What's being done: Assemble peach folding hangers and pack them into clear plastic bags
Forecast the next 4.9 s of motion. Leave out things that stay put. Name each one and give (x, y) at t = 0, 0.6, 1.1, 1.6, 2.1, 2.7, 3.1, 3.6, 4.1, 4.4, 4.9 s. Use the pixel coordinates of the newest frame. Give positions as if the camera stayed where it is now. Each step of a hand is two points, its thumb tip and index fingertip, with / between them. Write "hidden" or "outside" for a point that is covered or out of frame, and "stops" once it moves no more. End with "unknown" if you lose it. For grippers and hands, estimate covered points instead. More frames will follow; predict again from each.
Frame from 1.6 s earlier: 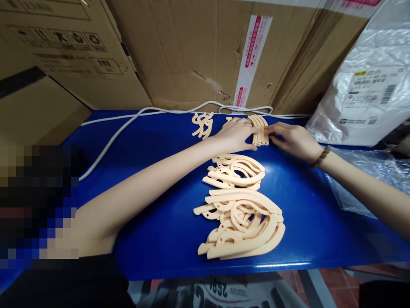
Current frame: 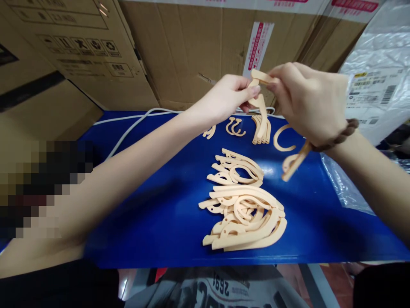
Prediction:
peach folding hanger: (288, 120) (309, 132) (259, 97) (240, 110) (227, 113) (225, 124) (242, 120) (257, 110) (286, 122) (262, 89) (250, 113)
peach hanger arm: hidden hidden hidden hidden (279, 109) (273, 128) hidden hidden hidden hidden hidden
left hand: (257, 87)/(254, 103) (215, 115)/(210, 118) (237, 99)/(247, 125) (241, 125)/(253, 118) (229, 128)/(236, 120) (236, 102)/(237, 122) (238, 96)/(232, 113) (238, 107)/(239, 114) (237, 117)/(230, 122) (242, 103)/(244, 114) (242, 101)/(239, 114)
right hand: (271, 84)/(272, 80) (276, 100)/(267, 110) (302, 76)/(312, 67) (264, 108)/(262, 106) (281, 114)/(283, 123) (272, 125)/(277, 134) (243, 110)/(247, 128) (254, 108)/(251, 112) (277, 86)/(269, 92) (282, 86)/(284, 80) (252, 111)/(247, 123)

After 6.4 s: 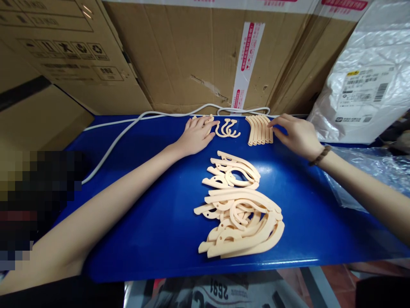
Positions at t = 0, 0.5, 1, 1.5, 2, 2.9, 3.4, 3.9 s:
peach folding hanger: (245, 210) (245, 206) (260, 179) (274, 128) (301, 127) (243, 108) (231, 115) (231, 129)
left hand: (214, 133)/(218, 122) (211, 131)/(212, 118) (216, 110)/(226, 118) (238, 95)/(232, 112) (205, 106)/(199, 118) (235, 105)/(243, 123) (234, 119)/(245, 117) (226, 146)/(238, 137)
right hand: (273, 130)/(267, 128) (236, 200)/(236, 189) (246, 143)/(250, 148) (257, 103)/(260, 106) (268, 107)/(270, 122) (273, 95)/(286, 84) (252, 117)/(246, 112) (261, 111)/(260, 121)

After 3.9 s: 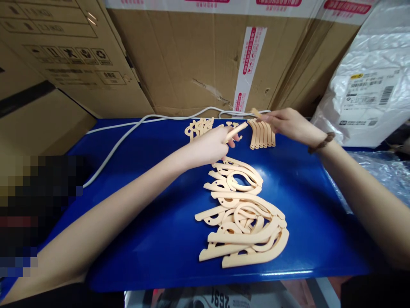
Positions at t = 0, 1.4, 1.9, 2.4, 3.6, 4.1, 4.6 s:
peach folding hanger: (234, 133) (221, 136) (254, 106) (288, 125) (256, 121) hidden hidden
peach hanger arm: (261, 115) (271, 135) (271, 135) (271, 135) hidden hidden hidden
peach hanger arm: hidden hidden hidden hidden hidden (289, 115) (282, 133)
left hand: (228, 150)/(241, 141) (234, 109)/(233, 126) (231, 101)/(225, 118) (223, 120)/(226, 128) (236, 123)/(240, 126) (195, 125)/(192, 124) (199, 152)/(195, 122)
right hand: (263, 115)/(263, 124) (256, 117)/(259, 120) (257, 109)/(254, 110) (267, 97)/(261, 110) (257, 116)/(257, 130) (288, 116)/(286, 114) (290, 142)/(284, 139)

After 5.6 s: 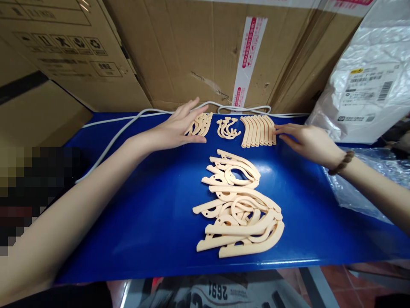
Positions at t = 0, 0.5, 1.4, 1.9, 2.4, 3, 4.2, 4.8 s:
peach folding hanger: (245, 205) (247, 194) (277, 139) (275, 126) (273, 113) (230, 110) (216, 115) (217, 125)
left hand: (208, 142)/(209, 108) (244, 143)/(248, 136) (245, 111)/(237, 127) (201, 109)/(196, 117) (236, 104)/(242, 138) (229, 126)/(246, 116) (219, 128)/(224, 119) (228, 98)/(220, 118)
right hand: (279, 138)/(270, 135) (242, 184)/(246, 182) (259, 116)/(258, 117) unknown

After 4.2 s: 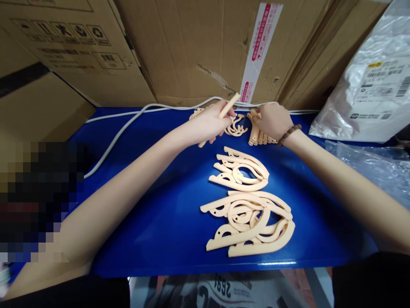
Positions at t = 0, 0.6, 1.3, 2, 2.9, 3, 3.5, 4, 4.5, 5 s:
peach folding hanger: (224, 111) (226, 121) (267, 110) (272, 91) (253, 114) (254, 115) hidden hidden hidden hidden
peach folding hanger: (245, 168) (245, 168) (245, 168) (245, 168) (245, 168) (245, 168) (245, 168) (245, 168) (245, 169) (259, 147)
peach hanger arm: hidden hidden hidden hidden hidden hidden (280, 102) (262, 125) (260, 125) hidden
left hand: (227, 125)/(232, 116) (239, 92)/(229, 114) (240, 105)/(238, 112) (251, 96)/(249, 123) (243, 104)/(251, 119) (248, 102)/(252, 115) (215, 108)/(212, 111) (231, 136)/(228, 131) (225, 169)/(234, 155) (244, 121)/(248, 123)
right hand: (256, 114)/(258, 116) (246, 96)/(242, 123) (260, 96)/(258, 113) (295, 75)/(310, 68) (258, 110)/(254, 112) (255, 110)/(253, 117) (278, 101)/(275, 104) (269, 131)/(263, 128) (265, 133)/(258, 132) (249, 130)/(247, 126)

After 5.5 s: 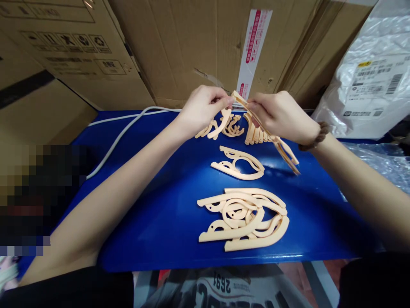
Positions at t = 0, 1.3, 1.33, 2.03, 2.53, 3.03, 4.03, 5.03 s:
peach folding hanger: (266, 128) (229, 89) (229, 89) (229, 103) (231, 103) (238, 115) (241, 116) (254, 95)
left hand: (236, 98)/(229, 112) (230, 96)/(239, 94) (232, 96)/(240, 94) (224, 118)/(241, 107) (227, 123)/(236, 115) (241, 125)/(250, 115) (249, 126)/(256, 114) (237, 90)/(235, 105)
right hand: (248, 105)/(249, 116) (249, 106)/(248, 89) (249, 106)/(248, 89) (254, 105)/(248, 100) (256, 102)/(251, 111) (265, 115)/(264, 120) (263, 116)/(261, 127) (258, 95)/(254, 99)

